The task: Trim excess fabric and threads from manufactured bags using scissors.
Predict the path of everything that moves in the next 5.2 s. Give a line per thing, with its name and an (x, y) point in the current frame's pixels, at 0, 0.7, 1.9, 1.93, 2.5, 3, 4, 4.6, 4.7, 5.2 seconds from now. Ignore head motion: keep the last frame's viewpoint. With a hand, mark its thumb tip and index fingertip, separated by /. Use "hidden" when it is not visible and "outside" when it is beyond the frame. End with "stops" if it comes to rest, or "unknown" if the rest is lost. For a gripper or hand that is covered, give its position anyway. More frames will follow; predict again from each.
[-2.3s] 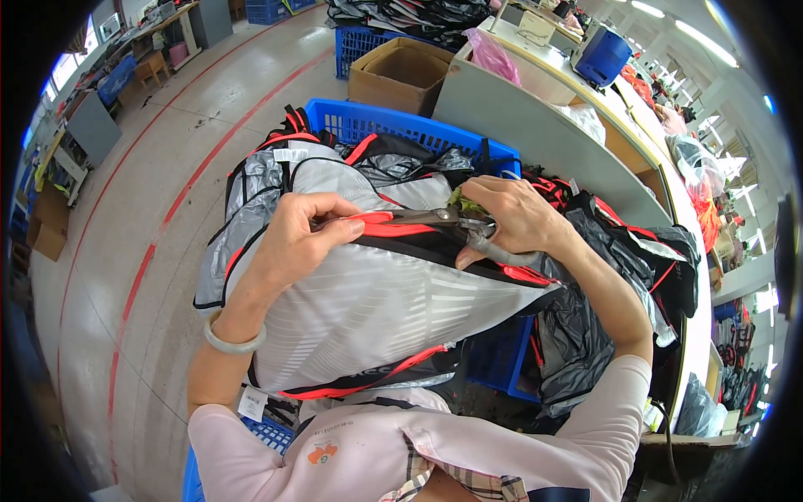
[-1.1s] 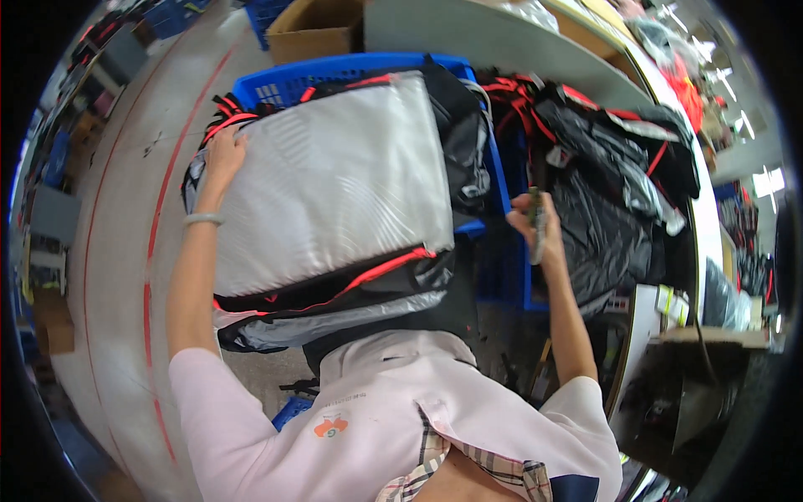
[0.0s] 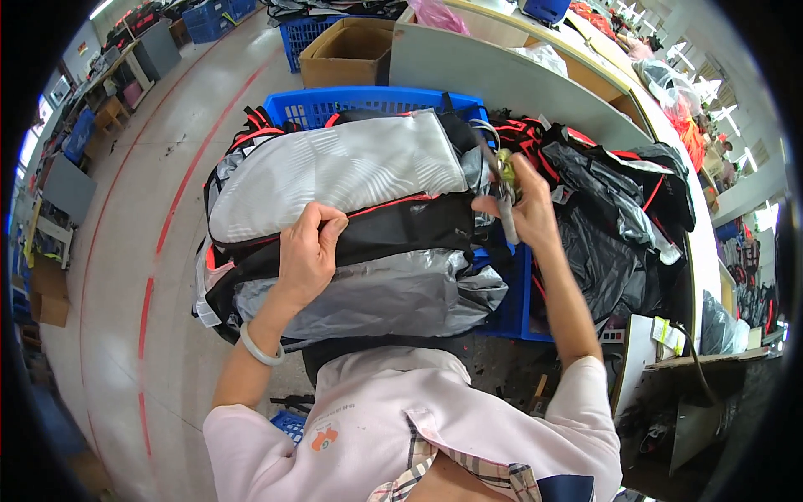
large scissors with wrapped handles: (502, 179) (470, 202) (356, 199) (360, 198) (404, 214) (404, 221) (289, 243) (323, 210) (328, 222) (316, 237)
silver and black bag with red zipper: (351, 226) (345, 225) (320, 240) (321, 241) (321, 241) (319, 240) (303, 252) (297, 252) stops
left hand: (341, 219)/(333, 221) (333, 227)/(327, 232) (337, 251)/(330, 243) (340, 248)/(333, 239) (343, 267)/(338, 257) (344, 271)/(337, 262) (277, 271)/(270, 268) (279, 268)/(257, 262) (279, 270)/(250, 258) (279, 273)/(238, 254)
right hand: (472, 203)/(503, 175) (485, 233)/(488, 192) (360, 234)/(359, 213) (359, 234)/(360, 213) (428, 247)/(411, 194) (431, 247)/(422, 200) (310, 254)/(302, 221) (336, 248)/(330, 200) (346, 254)/(332, 205) (336, 267)/(330, 223)

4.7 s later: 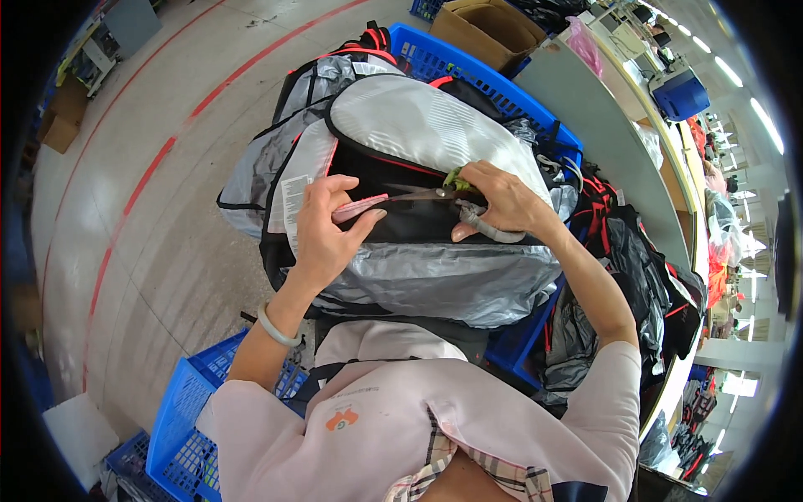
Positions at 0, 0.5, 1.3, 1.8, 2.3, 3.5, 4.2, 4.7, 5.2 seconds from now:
large scissors with wrapped handles: (452, 193) (432, 201) (474, 192) (470, 203) (466, 203) (589, 128) (726, 436) (699, 333) (501, 182)
silver and black bag with red zipper: (408, 207) (402, 209) (418, 204) (416, 213) (418, 213) (467, 208) (698, 354) (653, 335) (653, 335)
silver and black bag with red zipper: (261, 169) (261, 169) (261, 169) (261, 169) (261, 169) (261, 169) (261, 169) (429, 158) (405, 142)
left hand: (378, 214)/(354, 185) (378, 218)/(341, 172) (396, 216)/(386, 208) (396, 215)/(381, 216) (398, 217)/(380, 217) (345, 161)/(348, 123) (671, 317)/(688, 310) (441, 207)/(433, 180) (384, 196)/(383, 180)
right hand: (456, 235)/(463, 179) (443, 243)/(451, 195) (471, 244)/(491, 190) (476, 246)/(491, 190) (475, 244)/(487, 194) (561, 142)/(573, 135) (730, 415)/(726, 429) (701, 323)/(701, 316) (494, 182)/(496, 186)

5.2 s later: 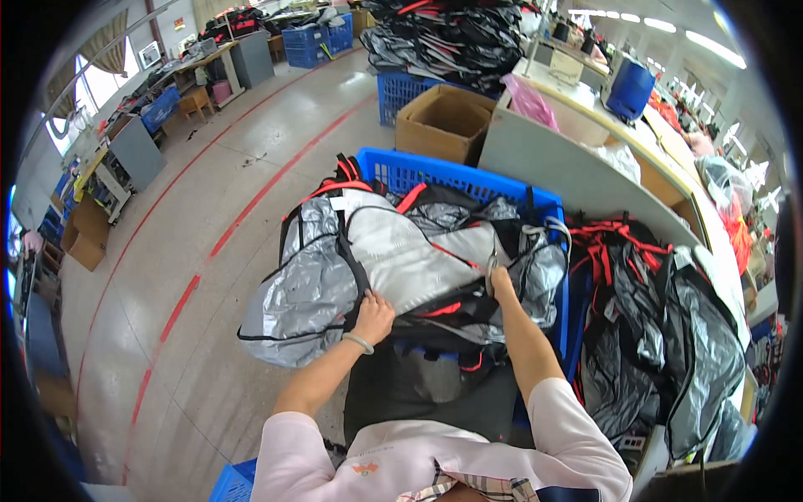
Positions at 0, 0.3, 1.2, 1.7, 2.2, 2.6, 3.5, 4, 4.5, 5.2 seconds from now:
large scissors with wrapped handles: (492, 267) (500, 202) (669, 323) (682, 317) (534, 284) (534, 245) (574, 284) (557, 287) (529, 279) (500, 292)
silver and black bag with red zipper: (376, 270) (361, 251) (588, 438) (576, 428) (451, 392) (421, 383) (444, 342) (464, 333) (436, 331) (394, 338)
left hand: (383, 315)/(380, 301) (397, 299)/(394, 297) (489, 319)/(467, 298) (558, 265)/(504, 247) (453, 277)/(432, 275) (451, 248)/(437, 247) (439, 274)/(436, 276) (440, 279)/(437, 280) (424, 277)/(435, 273) (415, 296)/(431, 270)
right hand: (485, 270)/(489, 273) (488, 210)/(498, 207) (628, 334)/(645, 324) (647, 328)/(658, 323) (543, 292)/(553, 277) (513, 254)/(525, 244) (562, 310)/(586, 281) (560, 315)/(574, 277) (531, 321)/(550, 272) (508, 330)/(517, 282)

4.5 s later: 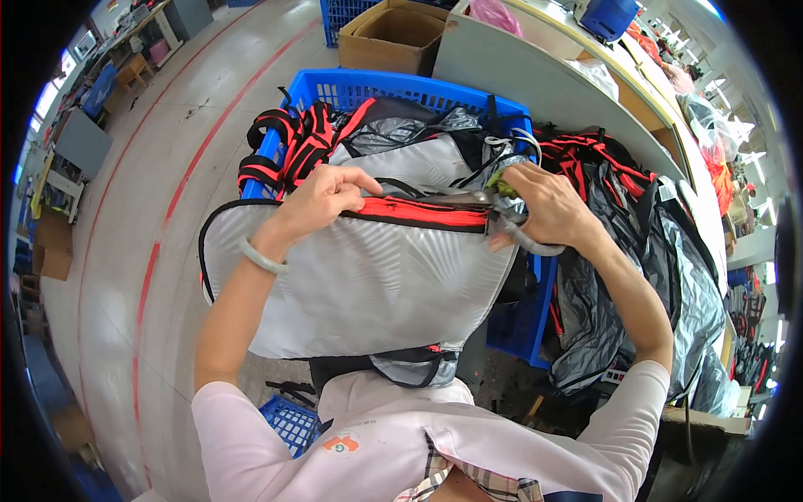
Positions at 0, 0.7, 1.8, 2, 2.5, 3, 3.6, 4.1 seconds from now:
large scissors with wrapped handles: (492, 198) (455, 215) (419, 151) (367, 193) (367, 200) (338, 193) (389, 197) (395, 201)
silver and black bag with red zipper: (364, 279) (343, 290) (326, 311) (330, 308) (318, 304) (312, 300) stops
left hand: (360, 203)/(375, 197) (348, 229)/(366, 195) (312, 237)/(290, 256) (328, 243)/(310, 252) (282, 241)/(282, 235) (293, 246)/(306, 244) (283, 256)/(300, 240) (288, 264)/(299, 240)
right hand: (497, 249)/(518, 189) (468, 262)/(476, 202) (398, 242)/(410, 172) (360, 258)/(368, 209) (357, 256)/(372, 218) (326, 228)/(337, 192) (415, 243)/(405, 168) (424, 254)/(419, 183)

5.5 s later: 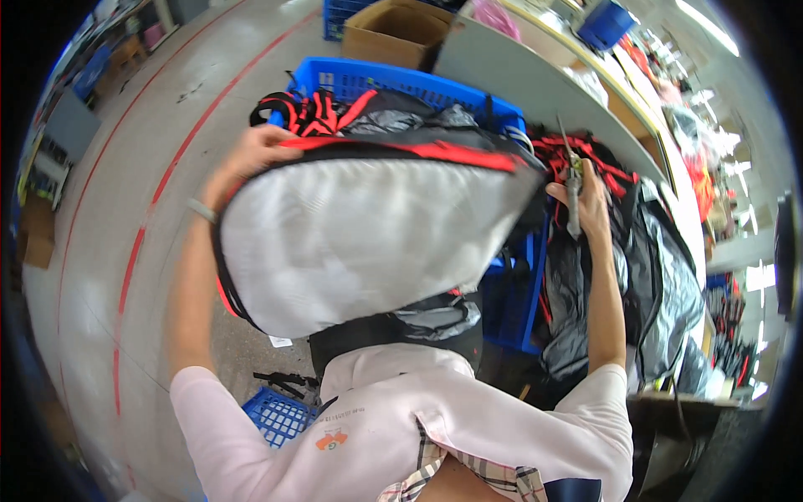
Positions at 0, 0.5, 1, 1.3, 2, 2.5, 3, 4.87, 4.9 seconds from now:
large scissors with wrapped handles: (572, 173) (515, 200) (473, 219) (529, 191) (555, 226) (532, 219) (463, 212) (348, 239) (350, 235)
silver and black bag with red zipper: (364, 238) (375, 226) (372, 232) (376, 250) (419, 243) (391, 250) (373, 259) (365, 281) (362, 283)
left hand: (293, 142)/(293, 140) (365, 229)/(379, 191) (366, 264)/(362, 254) (344, 239)/(328, 223) (396, 235)/(403, 221) (396, 236)/(378, 236) (391, 245)/(367, 249) (329, 289)/(318, 275) (325, 291)/(315, 275)
right hand: (545, 190)/(571, 176) (492, 200)/(514, 204) (444, 239)/(467, 231) (476, 205)/(505, 200) (516, 223)/(541, 228) (509, 249)/(540, 209) (481, 253)/(481, 193) (346, 282)/(354, 249) (343, 277)/(351, 246)

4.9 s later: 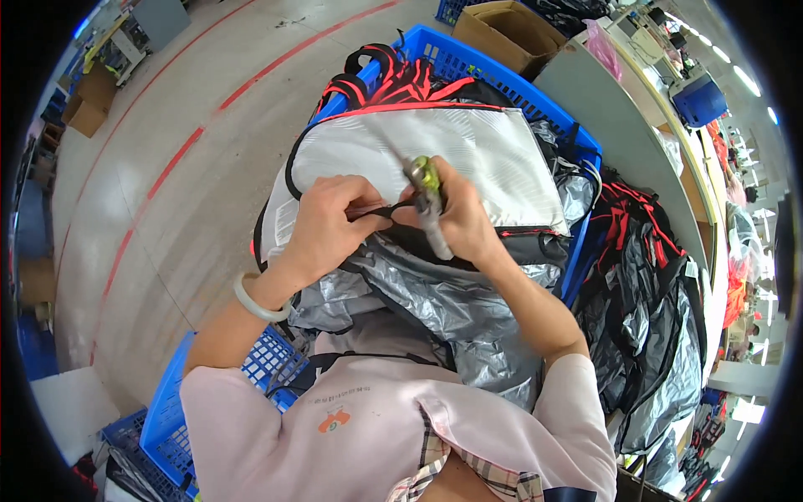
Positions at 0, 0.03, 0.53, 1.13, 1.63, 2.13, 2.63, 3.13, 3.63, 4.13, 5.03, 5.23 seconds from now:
large scissors with wrapped handles: (420, 186) (424, 182) (400, 176) (414, 174) (441, 162) (455, 207) (452, 207) (453, 209) (459, 197) (428, 216) (435, 208) (419, 214)
silver and black bag with red zipper: (420, 232) (417, 233) (410, 235) (409, 229) (401, 234) (414, 238) (410, 236) stops
left hand: (383, 226)/(377, 209) (377, 226)/(373, 207) (372, 207)/(365, 203) (362, 214)/(349, 205) (364, 211)/(351, 209) (365, 215)/(351, 213) (363, 221)/(349, 219) (366, 221)/(351, 222) (367, 237)/(351, 226) (364, 241)/(334, 204) (365, 247)/(347, 225) (365, 247)/(332, 204)
right hand: (402, 225)/(422, 197) (401, 219)/(420, 193) (409, 205)/(414, 178) (401, 201)/(410, 181) (420, 190)/(437, 165) (463, 249)/(474, 198) (463, 246)/(473, 199) (466, 242)/(470, 200) (460, 241)/(480, 199) (444, 242)/(441, 200) (444, 248)/(456, 196) (433, 247)/(440, 193)

